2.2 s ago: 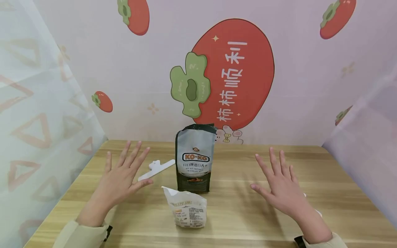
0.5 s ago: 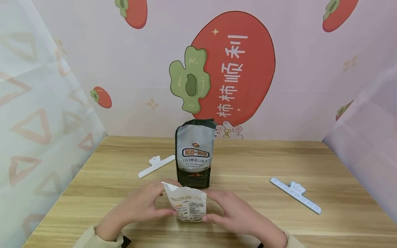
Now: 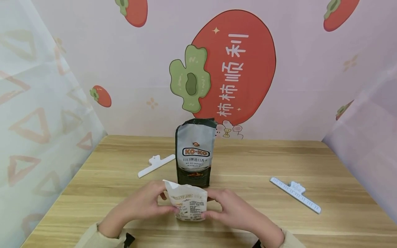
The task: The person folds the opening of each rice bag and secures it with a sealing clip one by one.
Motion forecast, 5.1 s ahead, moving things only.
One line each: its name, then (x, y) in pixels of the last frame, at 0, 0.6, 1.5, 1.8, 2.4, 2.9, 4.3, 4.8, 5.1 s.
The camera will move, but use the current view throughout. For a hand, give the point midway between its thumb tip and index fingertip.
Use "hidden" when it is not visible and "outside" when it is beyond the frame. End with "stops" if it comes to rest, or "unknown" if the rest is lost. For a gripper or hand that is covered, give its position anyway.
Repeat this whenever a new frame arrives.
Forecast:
small white rice bag: (189, 202) (197, 202) (217, 203) (225, 204) (239, 204) (249, 203) (245, 205) stops
left hand: (180, 206) (189, 205) (208, 207) (215, 207) (229, 207) (238, 207) (244, 186) (246, 185) (250, 186)
right hand: (196, 208) (204, 208) (225, 209) (233, 210) (247, 211) (257, 211) (253, 188) stops

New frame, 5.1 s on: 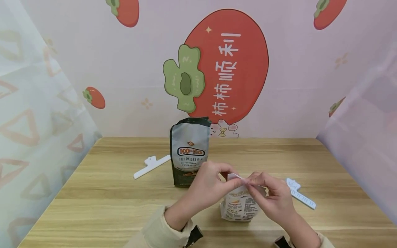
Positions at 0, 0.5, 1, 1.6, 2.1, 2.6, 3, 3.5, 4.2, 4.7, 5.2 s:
left hand: (245, 183) (244, 183) (243, 183) (242, 182) (240, 178) (240, 177) (241, 178) (241, 180) (246, 184) (244, 182) (243, 179)
right hand: (248, 187) (248, 188) (252, 189) (253, 190) (255, 189) (256, 192) (256, 184) (249, 185) (248, 188) stops

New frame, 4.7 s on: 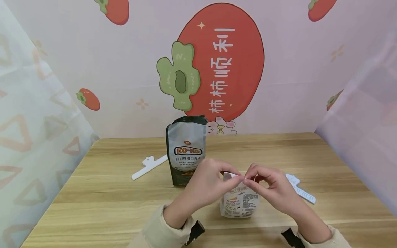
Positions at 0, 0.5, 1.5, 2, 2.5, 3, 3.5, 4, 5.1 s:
right hand: (246, 185) (245, 185) (250, 192) (251, 192) (244, 188) (251, 194) (257, 194) (258, 194) (282, 175)

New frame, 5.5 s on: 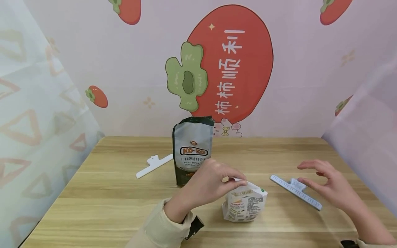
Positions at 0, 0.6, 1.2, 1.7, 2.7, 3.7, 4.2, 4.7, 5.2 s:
blue sealing clip: (297, 191) (297, 191) (297, 191) (296, 191) (297, 187) (297, 182) (292, 180) (293, 185) (294, 189)
right hand: (300, 177) (306, 178) (301, 183) (299, 185) (298, 183) (297, 179) (291, 179) (292, 184) (294, 190)

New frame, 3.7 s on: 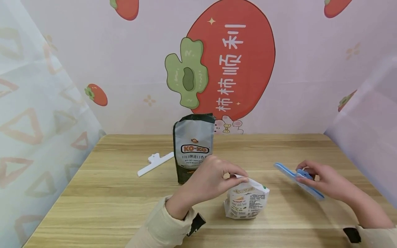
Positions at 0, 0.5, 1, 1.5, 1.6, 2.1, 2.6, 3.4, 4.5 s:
blue sealing clip: (300, 179) (295, 178) (296, 182) (297, 187) (296, 188) (295, 193) (294, 196) (289, 198) (280, 193)
right hand: (300, 177) (293, 176) (294, 182) (297, 188) (297, 188) (295, 194) (298, 194) (292, 196) (284, 194)

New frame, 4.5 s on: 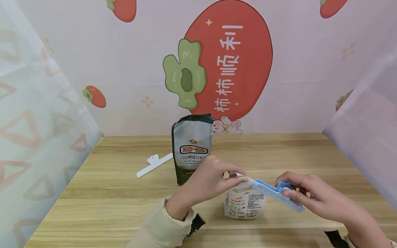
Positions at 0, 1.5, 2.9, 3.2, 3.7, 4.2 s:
blue sealing clip: (279, 192) (274, 188) (262, 184) (258, 182) (252, 179) (249, 178)
left hand: (246, 182) (236, 187) (238, 188) stops
right hand: (283, 193) (277, 188) (266, 183) (261, 181) (255, 177) (253, 177)

